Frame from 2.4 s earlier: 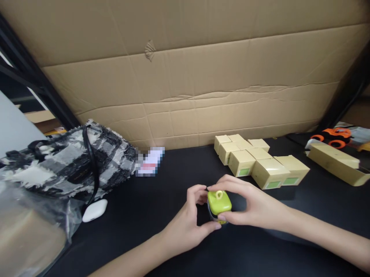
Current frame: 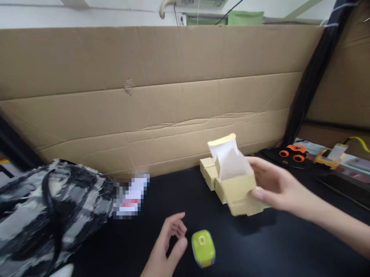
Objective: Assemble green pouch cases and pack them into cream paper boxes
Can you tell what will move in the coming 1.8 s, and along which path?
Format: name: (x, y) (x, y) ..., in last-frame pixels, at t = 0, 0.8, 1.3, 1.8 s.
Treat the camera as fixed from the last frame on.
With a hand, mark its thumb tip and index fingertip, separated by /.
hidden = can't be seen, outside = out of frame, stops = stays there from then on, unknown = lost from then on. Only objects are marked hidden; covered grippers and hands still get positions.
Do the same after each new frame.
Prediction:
open cream paper box: (236, 183) (183, 232) (192, 260) (185, 265)
left hand: (182, 233)/(185, 218) (169, 219)/(178, 209) (172, 241)/(183, 214) (174, 236)/(184, 221)
right hand: (236, 201)/(226, 169) (206, 214)/(196, 192) (199, 222)/(189, 207) (204, 207)/(199, 198)

